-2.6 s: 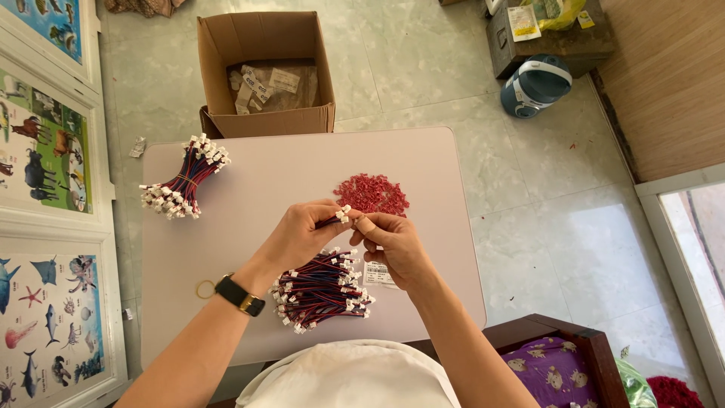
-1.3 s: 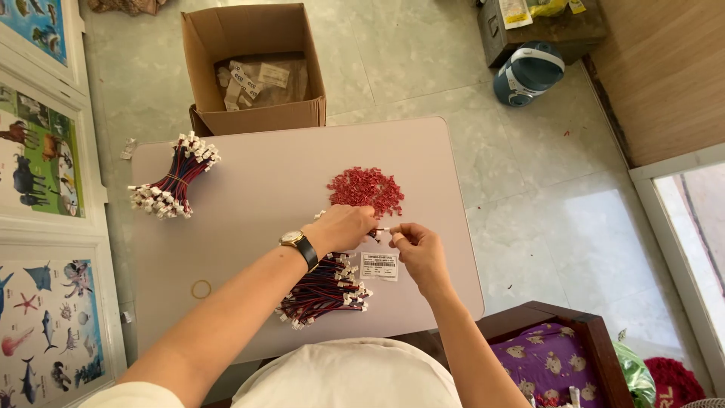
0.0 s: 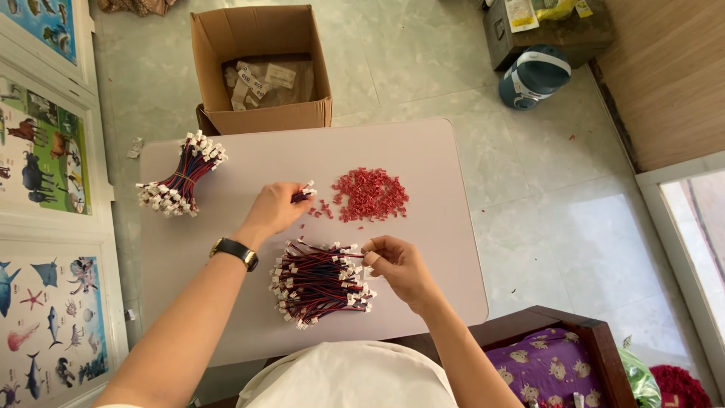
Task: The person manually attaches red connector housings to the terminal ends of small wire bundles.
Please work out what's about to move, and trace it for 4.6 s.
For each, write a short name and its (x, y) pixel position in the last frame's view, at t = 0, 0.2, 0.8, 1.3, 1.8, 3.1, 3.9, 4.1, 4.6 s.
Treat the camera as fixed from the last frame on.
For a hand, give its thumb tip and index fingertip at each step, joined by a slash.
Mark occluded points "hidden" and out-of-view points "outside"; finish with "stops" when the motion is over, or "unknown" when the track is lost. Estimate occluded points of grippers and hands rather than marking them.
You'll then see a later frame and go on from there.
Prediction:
small bunch of red-blue wires with white connectors: (302, 194) (295, 191) (323, 211) (315, 216) (315, 220) (314, 218) (316, 222) (316, 225) (320, 231)
red-blue wire with white connectors: (353, 255) (348, 251) (329, 240) (332, 235) (331, 230) hidden hidden hidden hidden
red-blue wire with white connectors: hidden hidden hidden hidden hidden (323, 250) (337, 234) (338, 235) (342, 239)
left hand: (313, 203)/(310, 199) (308, 205)/(305, 198) (327, 218)/(327, 201) (333, 221)/(332, 209) (320, 228)/(326, 216) (310, 231)/(302, 230) (332, 226)/(330, 218) (330, 230)/(330, 222) (329, 231)/(339, 218)
right hand: (367, 254)/(363, 253) (364, 239)/(356, 242) (335, 225)/(336, 230) (347, 217)/(342, 220) (343, 220)/(337, 225) (341, 267)/(337, 262) (348, 226)/(339, 225) (352, 224)/(347, 215) (347, 220)/(338, 226)

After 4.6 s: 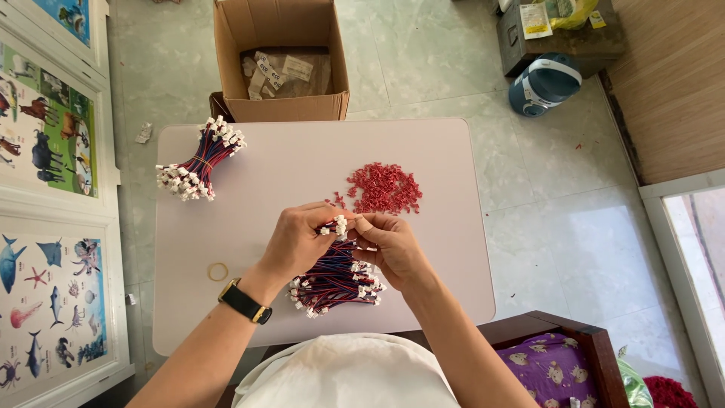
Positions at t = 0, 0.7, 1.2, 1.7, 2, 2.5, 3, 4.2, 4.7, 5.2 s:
small bunch of red-blue wires with white connectors: (333, 227) (337, 230) (336, 209) (318, 208) (321, 207) (325, 210) (337, 212) (345, 219) (338, 221) (323, 197)
red-blue wire with white connectors: hidden hidden hidden hidden hidden (358, 248) (354, 242) (359, 231) (356, 228) hidden
left hand: (342, 227)/(353, 214) (339, 236)/(357, 218) (348, 219)/(351, 210) (320, 219)/(311, 213) (319, 216)/(313, 212) (321, 215)/(318, 210) (352, 225)/(350, 222) (360, 232)/(361, 224) (351, 237)/(347, 235) (324, 203)/(318, 201)
right hand: (359, 217)/(350, 223) (363, 220)/(355, 225) (355, 216)/(349, 221) (367, 266)/(365, 258) (366, 271)/(358, 256) (370, 254)/(367, 248) (368, 244)/(367, 239) (367, 227)/(360, 231) (360, 229)/(354, 226) (367, 267)/(367, 262)

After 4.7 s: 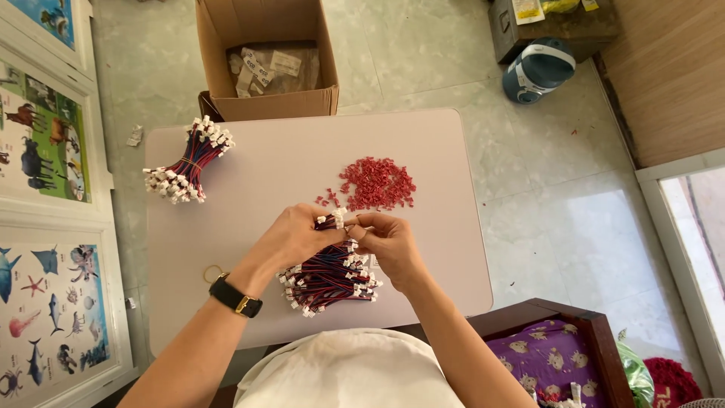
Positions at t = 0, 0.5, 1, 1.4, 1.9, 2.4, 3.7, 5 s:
small bunch of red-blue wires with white connectors: (331, 220) (316, 196) (323, 203) (341, 219) (342, 222) (339, 228) (334, 211) (337, 218)
red-blue wire with white connectors: hidden hidden (356, 240) (349, 236) (357, 237) (356, 240) (352, 223) hidden
left hand: (344, 235)/(340, 233) (317, 202)/(311, 200) (315, 211)/(311, 203) (350, 224)/(345, 225) (356, 226)/(355, 218) (354, 237)/(353, 229) (340, 223)/(336, 223) (349, 231)/(344, 222)
right hand: (353, 227)/(347, 224) (363, 264)/(362, 259) (368, 240)/(365, 239) (359, 226)/(354, 230) (367, 228)/(359, 229) (367, 231)/(368, 220) (359, 220)/(353, 225) (365, 239)/(360, 237)

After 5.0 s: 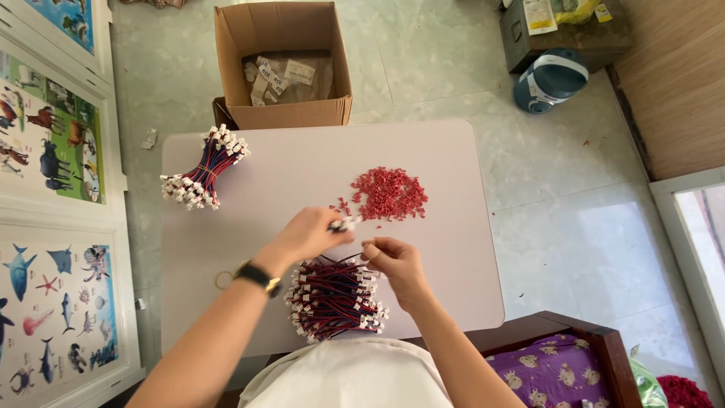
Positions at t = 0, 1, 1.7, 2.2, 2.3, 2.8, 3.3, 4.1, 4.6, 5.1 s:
small bunch of red-blue wires with white connectors: (341, 226) (339, 228) (342, 238) (332, 230) (329, 227) (296, 201) (337, 205) (338, 208) (333, 214) (336, 224)
red-blue wire with white connectors: hidden hidden hidden hidden hidden (349, 256) (344, 251) (354, 230) (363, 226) (361, 226)
left hand: (353, 239)/(348, 230) (355, 232)/(355, 224) (349, 244)/(353, 232) (347, 241)/(351, 231) (346, 240)/(349, 233) (314, 204)/(313, 211) (332, 210)/(333, 201) (354, 213)/(355, 212) (355, 220)/(356, 212) (352, 231)/(355, 219)
right hand: (369, 247)/(364, 245) (366, 228)/(358, 232) (364, 238)/(356, 246) (361, 233)/(354, 242) (357, 235)/(351, 243) (370, 251)/(368, 240) (363, 252)/(362, 245) (364, 219)/(360, 222) (370, 220)/(365, 220) (368, 223)/(360, 228)

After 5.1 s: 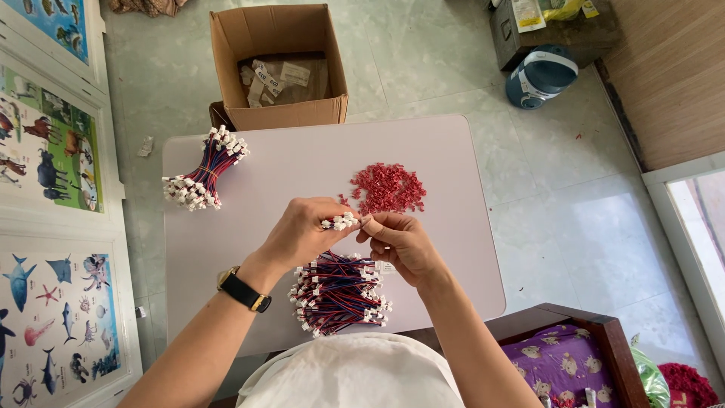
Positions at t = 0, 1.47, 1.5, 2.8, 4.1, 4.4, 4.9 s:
small bunch of red-blue wires with white connectors: (339, 222) (333, 209) (323, 204) (344, 214) (350, 213) (315, 197) (331, 203)
red-blue wire with white connectors: hidden hidden hidden (374, 239) (367, 226) hidden hidden
left hand: (355, 228)/(357, 216) (337, 214)/(340, 210) (327, 211)/(329, 208) (367, 225)/(362, 223) (363, 230)/(367, 221) (329, 204)/(330, 212) (330, 211)/(328, 202)
right hand: (370, 220)/(362, 226) (364, 251)/(359, 245) (363, 269)/(361, 257) (374, 225)/(370, 230) (368, 227)/(363, 232) (377, 264)/(382, 252) (375, 275)/(368, 270)

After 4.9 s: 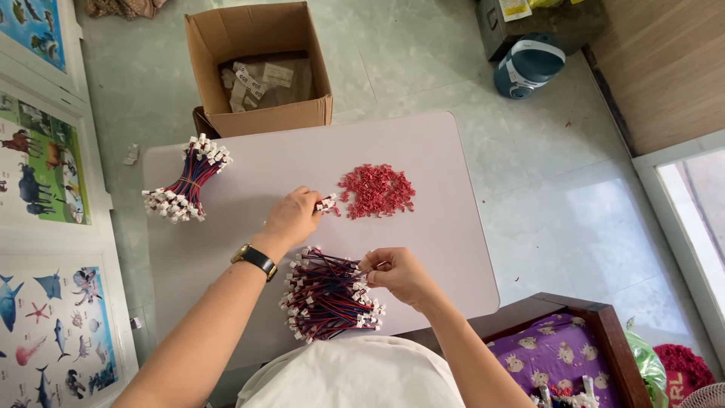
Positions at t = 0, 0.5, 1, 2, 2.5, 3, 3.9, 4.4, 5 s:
small bunch of red-blue wires with white connectors: (323, 204) (324, 205) (333, 213) (338, 215) (329, 214) (291, 193) (336, 203) (334, 212) (340, 216)
red-blue wire with white connectors: (355, 269) (348, 258) (341, 236) (357, 227) (355, 227) hidden hidden hidden hidden
red-blue wire with white connectors: hidden hidden hidden hidden hidden (356, 256) (355, 220) (358, 221) (361, 221)
left hand: (321, 212)/(319, 203) (320, 210)/(319, 200) (346, 222)/(340, 213) (349, 223)/(348, 213) (350, 225)/(355, 219) (313, 201)/(312, 211) (349, 208)/(345, 208) (350, 217)/(347, 211) (354, 221)/(350, 213)
right hand: (369, 275)/(362, 270) (359, 250)/(355, 252) (361, 221)/(355, 225) (363, 219)/(355, 225) (364, 221)/(354, 226) (367, 253)/(367, 246) (357, 215)/(350, 219) (364, 217)/(360, 214) (367, 215)/(361, 223)

